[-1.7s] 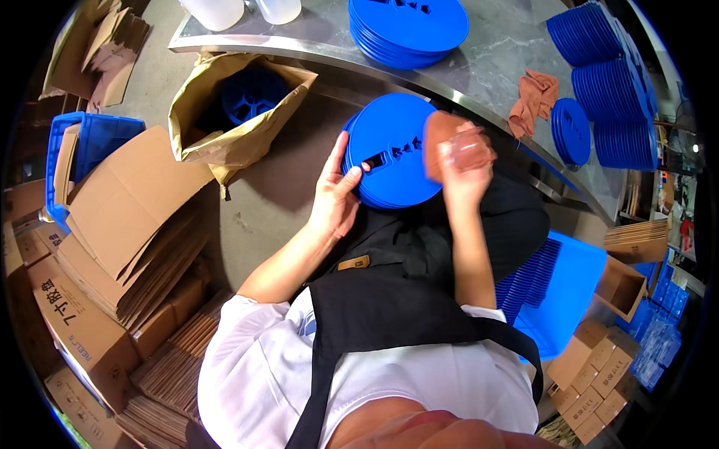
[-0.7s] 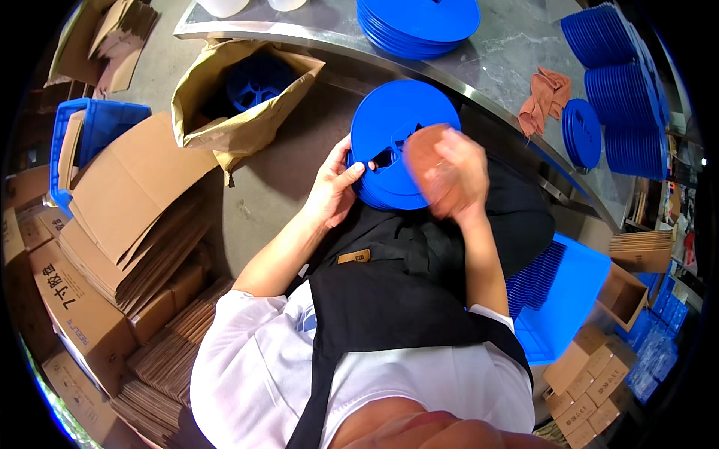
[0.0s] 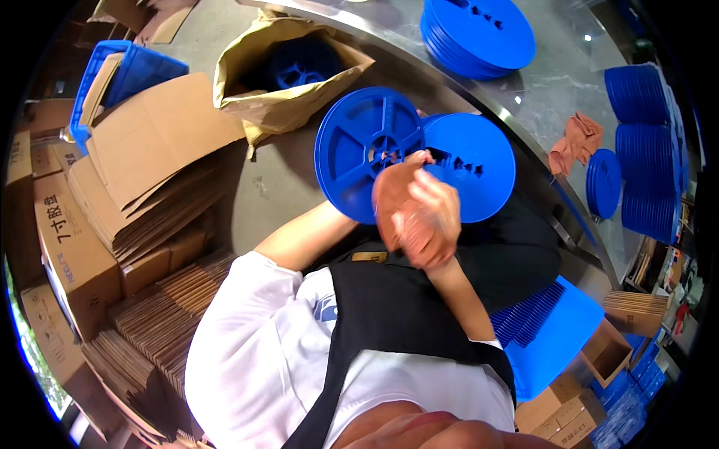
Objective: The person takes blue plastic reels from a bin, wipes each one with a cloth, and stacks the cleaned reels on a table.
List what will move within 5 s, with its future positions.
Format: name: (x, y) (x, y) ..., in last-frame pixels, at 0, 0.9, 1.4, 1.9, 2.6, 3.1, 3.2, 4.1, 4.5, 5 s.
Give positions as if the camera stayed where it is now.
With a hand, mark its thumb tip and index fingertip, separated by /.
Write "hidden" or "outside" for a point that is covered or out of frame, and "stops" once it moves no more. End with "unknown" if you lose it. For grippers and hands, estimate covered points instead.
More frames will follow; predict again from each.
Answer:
brown cloth wiping pad with handle: (404, 208) (397, 190) (378, 162) (513, 163) (385, 120) (436, 166) (403, 189) (508, 166) (408, 204) (424, 197)
stack of blue plastic reels: (447, 165) (427, 156) (427, 156) (423, 153) (397, 160) (398, 169) (392, 166) (395, 165) (387, 162) (369, 165)
left hand: (427, 166)/(420, 125) (365, 155)/(375, 130) (383, 170)/(385, 139) (393, 159)/(392, 133) (407, 164)/(402, 127) (392, 167)/(387, 134) (386, 168)/(383, 133) (400, 163)/(397, 136) (418, 164)/(417, 140) (400, 162)/(402, 142)
right hand: (400, 206)/(414, 186) (412, 199)/(416, 169) (402, 167)/(399, 141) (508, 156)/(506, 147) (384, 133)/(394, 101) (436, 175)/(450, 153) (419, 196)/(423, 171) (500, 160)/(500, 152) (392, 205)/(412, 183) (428, 199)/(438, 177)

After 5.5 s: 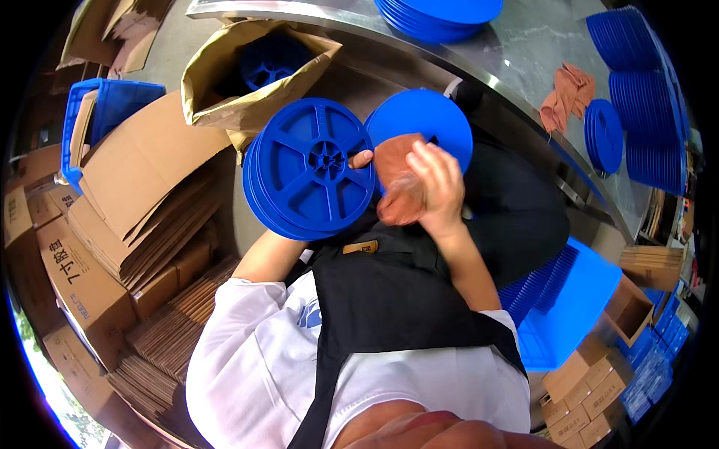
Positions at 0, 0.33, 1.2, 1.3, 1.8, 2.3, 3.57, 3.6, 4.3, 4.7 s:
brown cloth wiping pad with handle: (400, 177) (407, 110) (434, 142) (393, 181) (407, 176) (393, 165) (420, 155) (412, 167) (461, 167) (429, 172)
stack of blue plastic reels: (343, 161) (344, 168) (344, 152) (342, 155) (333, 157) (316, 165) (339, 156) (335, 157) (326, 162) (314, 165)
left hand: (368, 156)/(371, 139) (369, 151)/(371, 132) (385, 148)/(385, 123) (384, 146)/(383, 122) (375, 142)/(375, 116) (357, 149)/(357, 122) (391, 150)/(389, 123) (392, 150)/(391, 124) (384, 151)/(383, 129) (376, 159)/(374, 133)
right hand: (414, 184)/(413, 159) (425, 127)/(429, 103) (410, 146)/(429, 125) (383, 183)/(400, 159) (410, 176)/(414, 155) (409, 172)/(409, 147) (403, 161)/(421, 137) (395, 171)/(415, 145) (456, 165)/(472, 146) (434, 178)/(445, 156)

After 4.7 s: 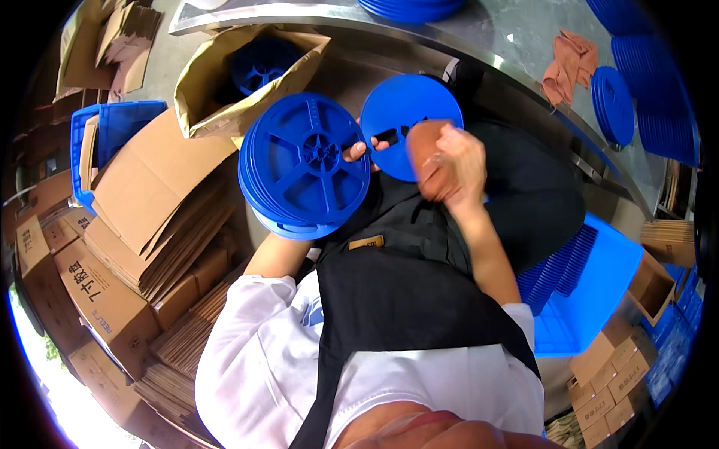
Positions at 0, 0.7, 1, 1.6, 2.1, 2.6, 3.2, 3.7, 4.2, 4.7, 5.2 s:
brown cloth wiping pad with handle: (431, 158) (474, 129) (498, 124) (398, 119) (535, 46) outside outside outside (653, 131) (624, 129) (632, 177)
stack of blue plastic reels: (309, 164) (317, 159) (321, 153) (316, 144) outside outside outside outside outside stops
short stack of blue plastic reels: (613, 106) (613, 106) (613, 106) (613, 106) (613, 106) (613, 106) (613, 106) (613, 106) (602, 70) (580, 84) (586, 96)
left hand: (371, 151)/(368, 123) (373, 148)/(367, 123) (363, 142)/(363, 120) (364, 134)/(371, 117) outside outside outside outside (616, 54)/(602, 31) (583, 75)/(576, 63) (582, 89)/(574, 47)
right hand: (439, 163)/(445, 140) (464, 129)/(478, 114) (491, 118)/(470, 99) (384, 122)/(398, 95) (565, 63)/(531, 21) outside outside outside (664, 153)/(656, 121) (637, 145)/(623, 121) (636, 203)/(641, 163)

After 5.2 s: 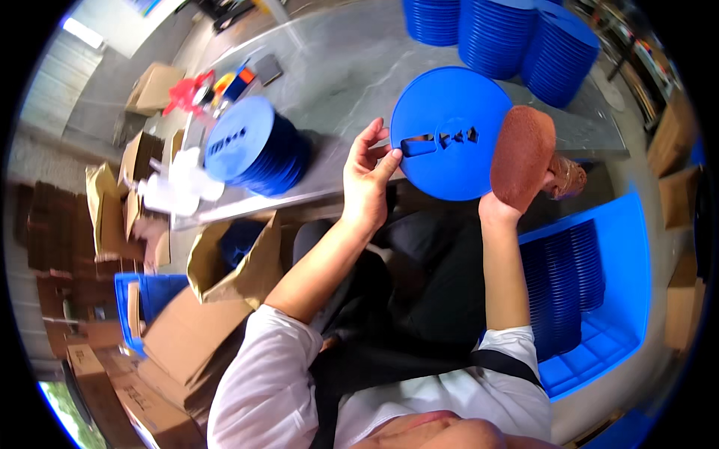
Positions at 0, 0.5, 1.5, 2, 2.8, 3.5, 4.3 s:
brown cloth wiping pad with handle: (527, 159) (367, 231) (328, 252) (301, 246) (380, 238) (357, 211) (382, 199)
short stack of blue plastic reels: (453, 135) (346, 247) (340, 255) (349, 255) (353, 250) (352, 258) (348, 257)
left hand: (398, 151)/(381, 122) (312, 274)/(307, 259) (306, 281)/(300, 255) (307, 281)/(297, 255) (307, 282)/(303, 256) stops
right hand: (546, 178)/(530, 136) (373, 233)/(360, 212) (337, 257)/(325, 237) (315, 251)/(300, 232) (371, 241)/(370, 220) (353, 220)/(353, 201) (372, 203)/(376, 195)

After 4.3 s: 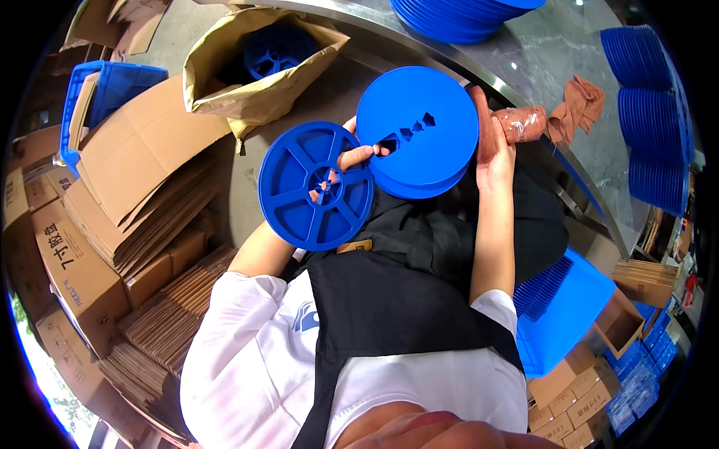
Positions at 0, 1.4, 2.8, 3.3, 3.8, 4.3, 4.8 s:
brown cloth wiping pad with handle: (501, 123) (415, 138) (498, 131) (319, 102) (450, 123) (410, 99) (473, 133)
short stack of blue plastic reels: (402, 137) (325, 168) (353, 156) (340, 170) (322, 171) (320, 173) (311, 173)
left hand: (375, 147)/(378, 117) (362, 159)/(354, 126) (379, 140)/(376, 114) (371, 136)/(367, 105) (361, 159)/(356, 128) (364, 164)/(356, 131) (379, 150)/(370, 118)
right hand: (494, 120)/(493, 112) (421, 148)/(428, 123) (461, 133)/(457, 118) (328, 113)/(327, 76) (451, 128)/(463, 111) (420, 110)/(430, 81) (465, 131)/(477, 114)

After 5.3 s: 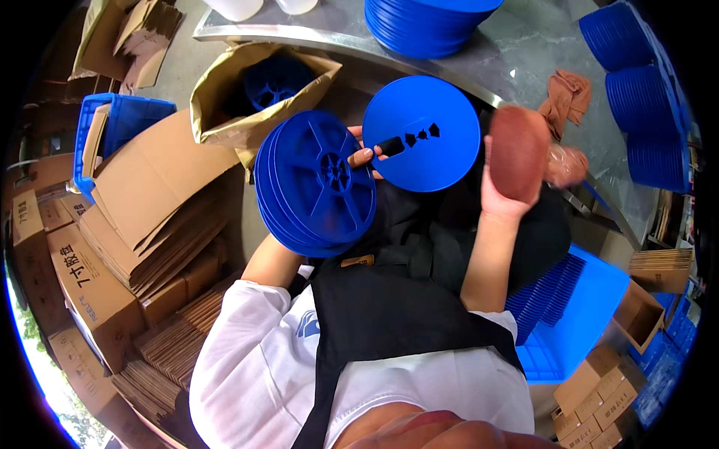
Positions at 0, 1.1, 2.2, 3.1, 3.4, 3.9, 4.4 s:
brown cloth wiping pad with handle: (525, 155) (426, 136) (550, 88) stops
short stack of blue plastic reels: (321, 180) (356, 173) outside hidden hidden hidden hidden
left hand: (374, 156)/(366, 128) (379, 132)/(399, 120) outside outside outside outside (471, 26)/(486, 3)
right hand: (543, 169)/(529, 131) (407, 150)/(418, 124) outside outside unknown

